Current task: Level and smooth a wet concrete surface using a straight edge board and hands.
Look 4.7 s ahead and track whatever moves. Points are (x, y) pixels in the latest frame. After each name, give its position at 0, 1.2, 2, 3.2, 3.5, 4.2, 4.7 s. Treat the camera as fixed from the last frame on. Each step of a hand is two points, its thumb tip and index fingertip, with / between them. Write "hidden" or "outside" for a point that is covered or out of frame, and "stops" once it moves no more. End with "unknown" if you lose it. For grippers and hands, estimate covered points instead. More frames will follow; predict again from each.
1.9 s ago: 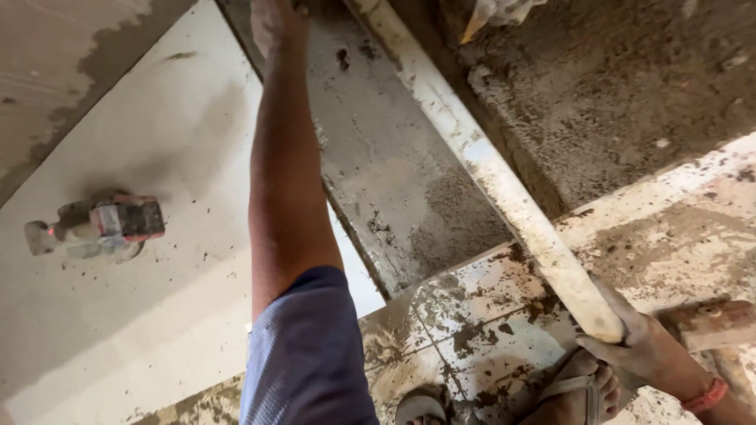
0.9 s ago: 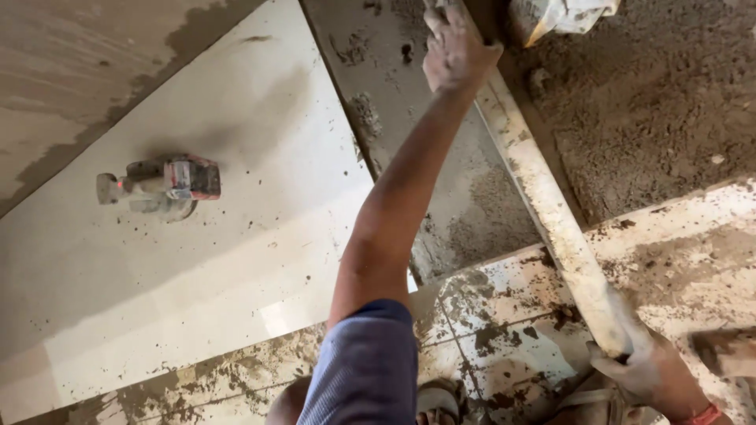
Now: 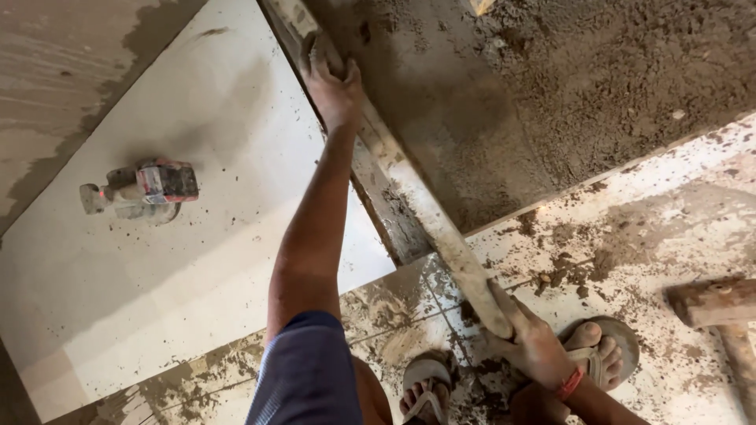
long mortar-stained straight edge board: (384, 148) (419, 133) (453, 127) (478, 112) (489, 115) (506, 73) (540, 72)
left hand: (350, 59)/(320, 31) (381, 47)/(356, 15) (408, 19)/outside outside outside outside outside
right hand: (482, 342)/(493, 280) (537, 335)/(546, 277) (548, 330)/(566, 276) (597, 322)/(615, 272) (595, 307)/(606, 249) (629, 273)/(649, 223) (707, 296)/(697, 257)

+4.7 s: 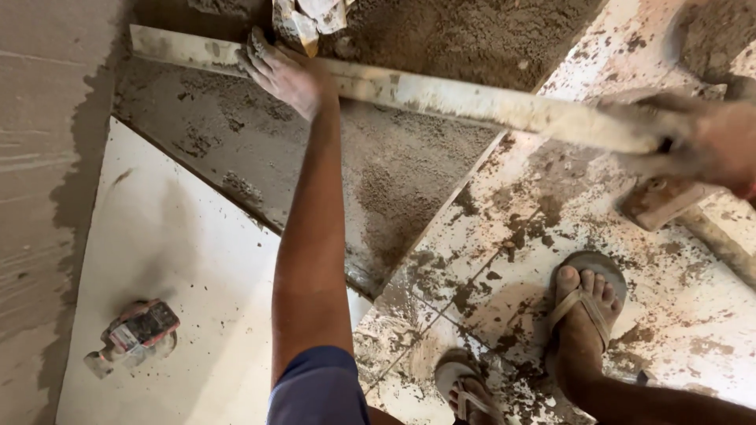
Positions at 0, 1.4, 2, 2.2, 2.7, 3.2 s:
long mortar-stained straight edge board: (384, 87) (405, 214) (449, 204) (453, 200) (487, 178) (531, 154)
left hand: (277, 47)/(250, 25) (308, 169)/(285, 164) (408, 185)/(352, 159) (395, 170)/(348, 143) (429, 147)/(385, 116) (461, 120)/(412, 97)
right hand: (644, 193)/(608, 166) (641, 344)/(652, 295) (574, 345)/(567, 282) (580, 350)/(575, 279) (610, 329)/(604, 267) (656, 297)/(654, 238)

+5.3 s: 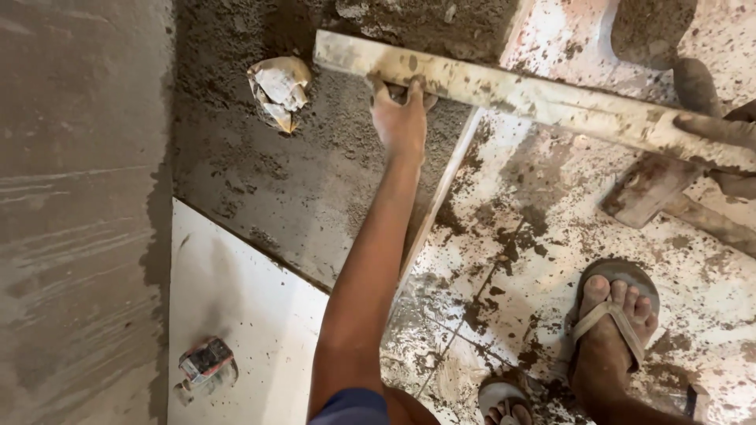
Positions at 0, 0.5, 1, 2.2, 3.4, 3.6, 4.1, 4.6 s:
long mortar-stained straight edge board: (526, 97) (542, 19) outside (472, 25) outside outside outside outside
left hand: (420, 83)/(381, 74) (436, 14)/(406, 10) outside (412, 26)/(367, 16) outside outside outside outside

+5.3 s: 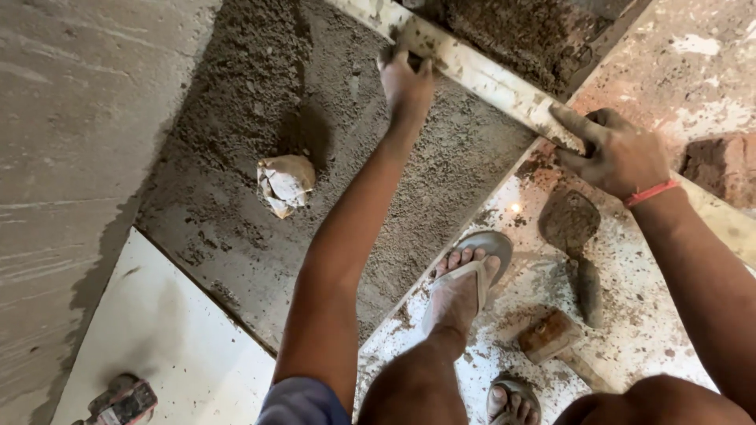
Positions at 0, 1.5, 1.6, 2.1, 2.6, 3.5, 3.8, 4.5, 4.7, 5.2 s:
long mortar-stained straight edge board: (439, 50) (572, 90) (575, 91) (527, 7) (560, 27) (432, 48) (351, 152) (374, 190) (353, 176) (326, 163)
left hand: (433, 61)/(411, 37) (552, 120)/(567, 97) (542, 108)/(554, 83) (467, 36)/outside (467, 95)/(464, 52) (402, 128)/(382, 94) (360, 164)/(317, 148) (339, 183)/(329, 167) (327, 176)/(310, 160) (327, 168)/(303, 155)

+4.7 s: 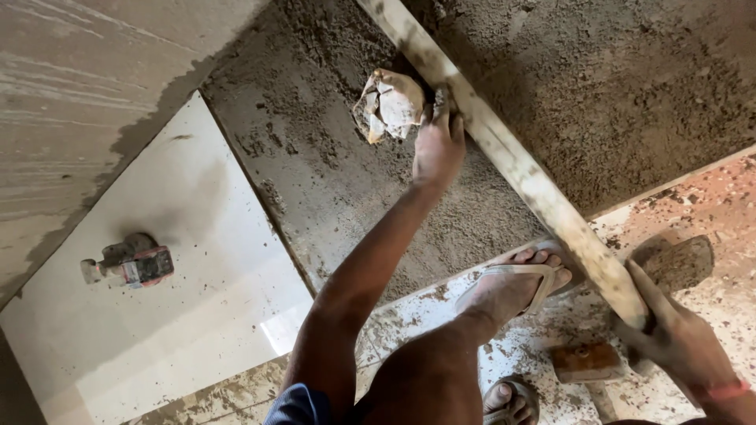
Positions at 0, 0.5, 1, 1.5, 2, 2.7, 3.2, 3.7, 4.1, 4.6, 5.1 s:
long mortar-stained straight edge board: (484, 128) (460, 101) (479, 89) (493, 81) (513, 71) (532, 56) (543, 59) (567, 58) (584, 52) (603, 44) (632, 7)
left hand: (457, 116)/(444, 91) (456, 107)/(434, 83) (472, 91)/(452, 54) (485, 77)/(465, 41) (505, 73)/(488, 34) (519, 54)/(501, 23) (527, 50)/(509, 16) (546, 40)/(528, 3) (566, 30)/outside (582, 13)/outside outside
right hand: (607, 328)/(632, 265) (576, 288)/(583, 235) (580, 286)/(589, 233) (587, 275)/(601, 222) (600, 281)/(621, 226) (623, 263)/(638, 210) (630, 257)/(646, 207) (650, 252)/(665, 205) (657, 248)/(677, 198) (678, 234)/(703, 178) (702, 229)/(724, 178)

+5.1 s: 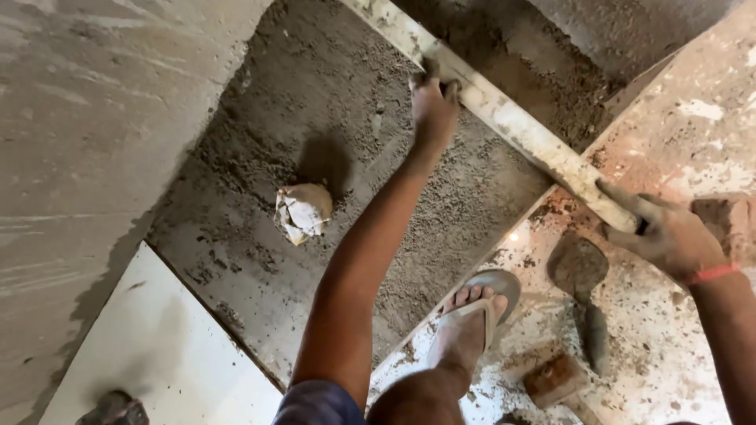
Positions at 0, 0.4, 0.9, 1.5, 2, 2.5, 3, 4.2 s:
long mortar-stained straight edge board: (475, 92) (478, 90) (504, 83) (524, 95) (527, 81) (551, 65) (552, 65) (563, 62)
left hand: (454, 86)/(432, 57) (455, 79)/(439, 51) (474, 71)/(457, 47) (498, 82)/(489, 62) (503, 79)/(486, 52) (514, 67)/(497, 29) (507, 79)/(504, 33) (502, 75)/(523, 29)
right hand: (608, 241)/(602, 196) (607, 233)/(608, 185) (623, 228)/(628, 176) (646, 243)/(646, 198) (641, 214)/(640, 173) (648, 185)/(653, 134) (653, 178)/(655, 128) (652, 164)/(667, 120)

